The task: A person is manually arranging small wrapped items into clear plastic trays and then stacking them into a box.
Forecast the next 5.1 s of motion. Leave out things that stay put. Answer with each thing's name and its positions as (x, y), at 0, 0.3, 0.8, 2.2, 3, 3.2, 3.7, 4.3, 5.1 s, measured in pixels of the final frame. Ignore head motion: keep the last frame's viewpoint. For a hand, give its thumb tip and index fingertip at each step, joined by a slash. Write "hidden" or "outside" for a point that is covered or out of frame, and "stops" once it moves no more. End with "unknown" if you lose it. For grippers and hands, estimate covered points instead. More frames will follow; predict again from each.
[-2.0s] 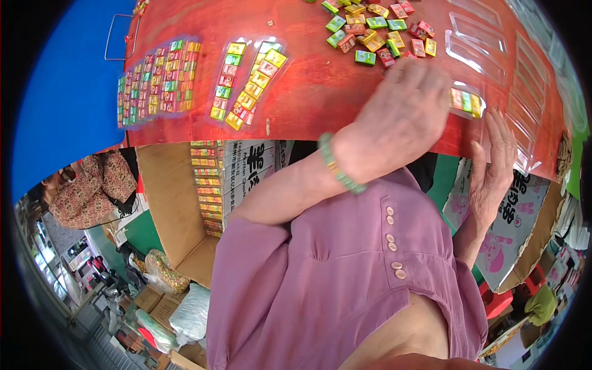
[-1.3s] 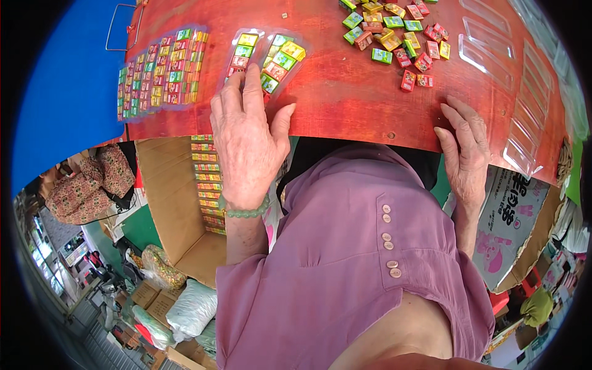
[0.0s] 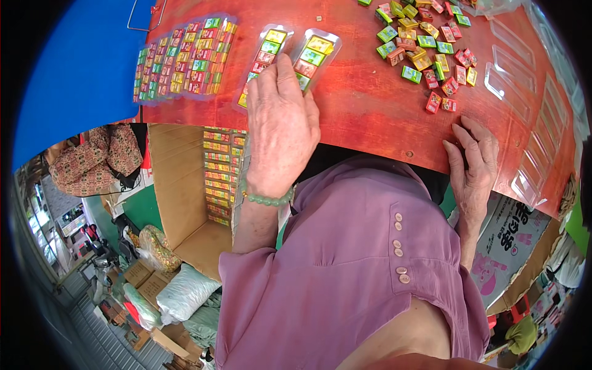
clear tray filled with candies: (305, 70) (307, 74) (266, 67) (249, 55) (256, 60) stops
red wrapped candy: (433, 103) (433, 103) (433, 103) (433, 103) (433, 103) (412, 113) (430, 102) stops
red wrapped candy: (449, 105) (449, 105) (449, 105) (449, 105) (443, 105) (430, 101) (447, 121) (451, 123) (427, 126)
red wrapped candy: hidden hidden hidden hidden hidden hidden hidden (369, 76) (363, 106)
green wrapped candy: (387, 49) (387, 49) (387, 49) (387, 49) (387, 49) (387, 49) (387, 49) (387, 49) (379, 91)
left hand: (306, 95)/(284, 54) (304, 96)/(285, 56) (266, 85)/(247, 52) (270, 67)/(230, 38) (412, 262)/(472, 257) (479, 360)/(491, 332) (414, 153)/(434, 129) (367, 85)/(365, 61) (367, 113)/(375, 82)
right hand: (451, 143)/(456, 126) (451, 142)/(456, 125) (450, 141)/(457, 127) (444, 140)/(452, 125) (434, 114)/(445, 85) (425, 128)/(430, 105) (437, 126)/(444, 102) (446, 131)/(449, 112) (431, 136)/(435, 119)

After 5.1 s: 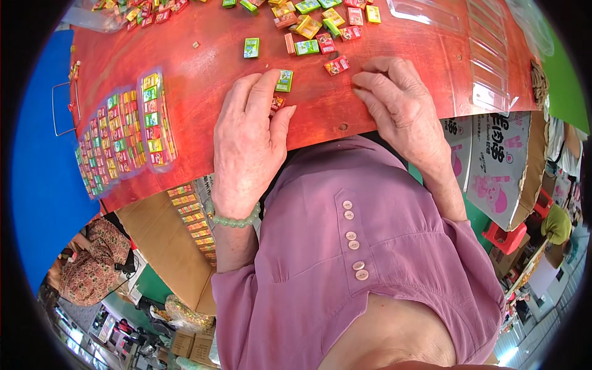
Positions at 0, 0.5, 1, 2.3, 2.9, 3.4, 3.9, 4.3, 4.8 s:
red wrapped candy: (348, 90) (329, 102) hidden hidden hidden (390, 67) (369, 66) stops
red wrapped candy: (277, 104) (263, 92) hidden hidden hidden hidden hidden hidden hidden
green wrapped candy: (284, 80) (285, 80) (286, 82) (302, 86) (303, 83) (320, 76) (314, 67) (317, 80) (319, 81)
green wrapped candy: (306, 47) (306, 47) (302, 49) (331, 86) (327, 92) (376, 63) (355, 66) (356, 68) (349, 67)
left hand: (285, 108)/(275, 75) (281, 99)/(266, 68) (287, 95)/(280, 71) (300, 99)/(294, 74) (304, 96)/(295, 71) (322, 91)/(313, 68) (315, 82)/(307, 57) (320, 94)/(311, 63) (332, 89)/(324, 63)
right hand: (360, 96)/(356, 77) (329, 110)/(324, 84) (322, 60)/(307, 41) (352, 99)/(352, 79) (342, 107)/(333, 80) (379, 75)/(383, 55) (358, 79)/(354, 54) (360, 81)/(360, 56) (340, 40)/(345, 25)

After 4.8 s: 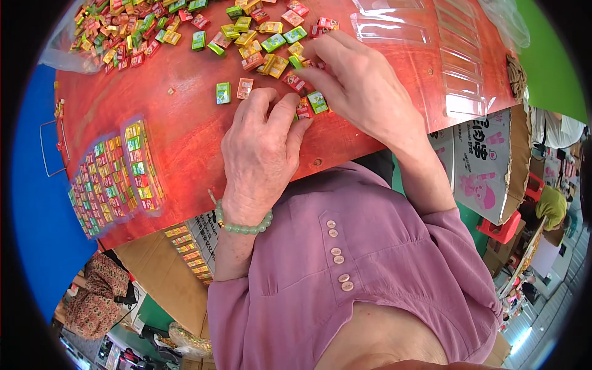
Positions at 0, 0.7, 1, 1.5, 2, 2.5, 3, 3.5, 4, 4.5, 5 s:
red wrapped candy: (303, 108) (302, 107) (302, 108) (303, 107) (305, 107) (308, 105) (349, 61) (383, 28) (385, 26) (386, 26) hidden
red wrapped candy: (338, 98) (332, 99) (332, 99) (332, 99) (332, 99) (332, 100) (392, 55) (403, 29) (406, 28) (407, 28) hidden
green wrapped candy: (291, 116) (293, 116) (294, 116) (294, 115) (296, 116) hidden hidden hidden (371, 27) (371, 26) hidden
green wrapped candy: (317, 102) (317, 102) (317, 102) (317, 102) (317, 102) (321, 102) (383, 54) (395, 28) (398, 27) (398, 27) hidden
green wrapped candy: (297, 63) (352, 86) (351, 93) (351, 93) (351, 93) (341, 98) (401, 58) (410, 31) (413, 29) (415, 30) hidden
yellow wrapped candy: (339, 43) (339, 43) (339, 43) (356, 55) (366, 91) hidden hidden hidden (428, 33) hidden hidden
left hand: (304, 122)/(293, 98) (303, 121)/(293, 99) (303, 122)/(291, 100) (304, 120)/(293, 98) (308, 123)/(300, 89) (311, 116)/(311, 90) (365, 66)/(366, 51) (382, 38)/(376, 22) (375, 40)/(371, 18) (366, 48)/(365, 20) (374, 46)/(371, 27)
right hand: (307, 73)/(311, 56) (362, 86)/(357, 74) (356, 62)/(353, 48) (366, 64)/(356, 39) (357, 110)/(345, 71) (337, 111)/(331, 86) (391, 67)/(391, 46) (401, 38)/(398, 18) (409, 37)/(413, 24) (413, 48)/(416, 26) (406, 58)/(420, 21)

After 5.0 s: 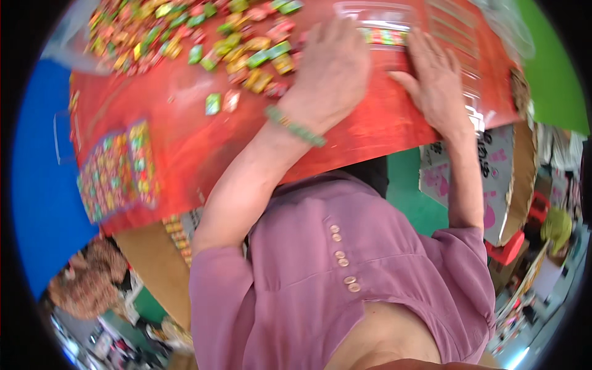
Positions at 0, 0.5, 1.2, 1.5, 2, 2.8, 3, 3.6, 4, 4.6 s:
clear plastic tray: (375, 36) (386, 67) (310, 110) (198, 166) (171, 156) (158, 165) stops
red wrapped candy: hidden hidden hidden (194, 184) (171, 176) (161, 177) stops
red wrapped candy: hidden hidden hidden (198, 160) (170, 153) (157, 156) stops
green wrapped candy: hidden hidden hidden (202, 188) hidden hidden hidden hidden (162, 188) (162, 188)
green wrapped candy: hidden hidden (306, 114) (196, 171) (171, 164) (159, 167) stops
green wrapped candy: hidden hidden (328, 95) (200, 147) (170, 142) (155, 146) stops
yellow wrapped candy: hidden hidden hidden (203, 135) (171, 130) (154, 135) stops
green wrapped candy: (213, 104) (213, 104) (213, 104) (213, 104) (213, 104) (213, 104) (213, 104) (213, 104) (220, 101) (227, 118)
red wrapped candy: hidden hidden hidden hidden (302, 82) (302, 82) (302, 82) (302, 82) (302, 82) (301, 103)
left hand: (356, 60)/(354, 41) (362, 79)/(360, 69) (297, 146)/(286, 129) (220, 189)/(191, 174) (165, 164)/(143, 146) (150, 162)/(135, 149) (149, 162)/(134, 149) (184, 139)/(163, 121) (253, 103)/(238, 76) (266, 124)/(259, 97)
right hand: (393, 72)/(407, 32) (411, 74)/(411, 53) (358, 73)/(351, 47) (215, 110)/(209, 96) (176, 113)/(171, 105) (170, 82)/(170, 76) (179, 94)/(180, 88) (352, 186)/(364, 179) (361, 120)/(358, 103) (306, 86)/(294, 70)

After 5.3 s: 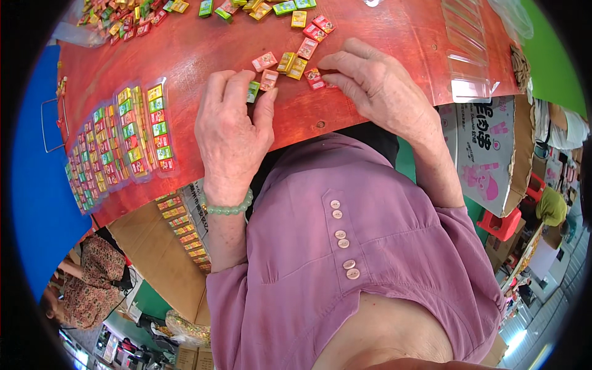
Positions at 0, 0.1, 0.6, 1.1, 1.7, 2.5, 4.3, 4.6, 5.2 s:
green wrapped candy: (252, 92) (247, 92) (259, 88) (258, 87) (262, 89) hidden (253, 114) hidden hidden
pink wrapped candy: (268, 80) (262, 77) (269, 74) (272, 77) (272, 82) (297, 92) (261, 103) (286, 94) (298, 83)
pink wrapped candy: (265, 62) (265, 62) (265, 62) (265, 62) (265, 62) (265, 62) hidden (302, 78) (309, 75)
yellow wrapped candy: (297, 68) (297, 68) (297, 68) (297, 68) (294, 66) (312, 88) hidden hidden (323, 73)
yellow wrapped candy: (286, 62) (286, 62) (286, 62) (286, 62) (286, 62) (286, 62) (286, 62) (269, 70) (272, 55)
red wrapped candy: (314, 79) (309, 84) (313, 82) (312, 82) (310, 69) (326, 87) hidden hidden (338, 71)
red wrapped candy: (327, 81) (327, 84) (332, 79) (327, 78) (325, 73) hidden hidden hidden (352, 74)
left hand: (269, 94)/(252, 76) (263, 94)/(247, 77) (271, 99)/(253, 76) (274, 94)/(267, 65) (275, 90)/(268, 72) (296, 105)/(293, 80) (263, 112)/(250, 93) (288, 106)/(278, 83) (307, 94)/(300, 64)
right hand: (329, 78)/(322, 62) (327, 87)/(321, 69) (332, 68)/(332, 56) (318, 92)/(306, 65) (304, 80)/(305, 51) (321, 100)/(316, 75) (289, 68)/(291, 57) (307, 62)/(311, 55) (330, 88)/(324, 57)

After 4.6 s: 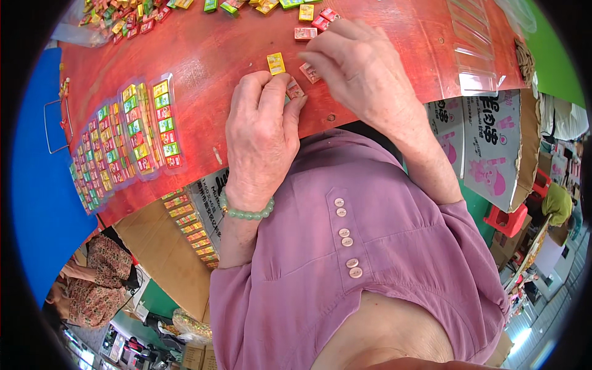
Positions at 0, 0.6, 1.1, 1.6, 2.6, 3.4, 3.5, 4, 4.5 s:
green wrapped candy: hidden hidden hidden hidden (298, 97) (296, 93) (297, 94) (292, 86) (269, 93)
pink wrapped candy: (293, 89) (306, 77) (308, 82) (309, 87) (309, 86) (309, 86) (309, 86) hidden hidden
pink wrapped candy: (310, 72) (316, 69) (323, 84) (320, 82) (323, 83) (323, 83) (323, 83) (325, 86) (303, 90)
yellow wrapped candy: hidden (330, 66) (334, 82) (334, 80) (338, 80) (338, 80) (338, 80) (338, 80) (316, 83)
yellow wrapped candy: (276, 64) (278, 49) stops
red wrapped candy: hidden (345, 65) (349, 80) (347, 76) (352, 77) (352, 77) (352, 77) (353, 77) (357, 76)
green wrapped candy: hidden hidden outside outside outside (345, 2) (352, 10) (366, 71) (342, 79)
left hand: (295, 101)/(285, 77) (315, 88)/(306, 59) (319, 98)/(316, 75) (312, 97)/(307, 70) (314, 104)/(299, 74) (318, 104)/(303, 65) (321, 103)/(305, 64) (333, 96)/(324, 71) (308, 98)/(302, 75)
right hand: (313, 56)/(317, 49) (338, 82)/(330, 51) (346, 96)/(336, 68) (354, 87)/(344, 64) (319, 9)/(319, 1) (344, 8)/outside (352, 17)/outside (363, 85)/(363, 59) (338, 99)/(335, 68)

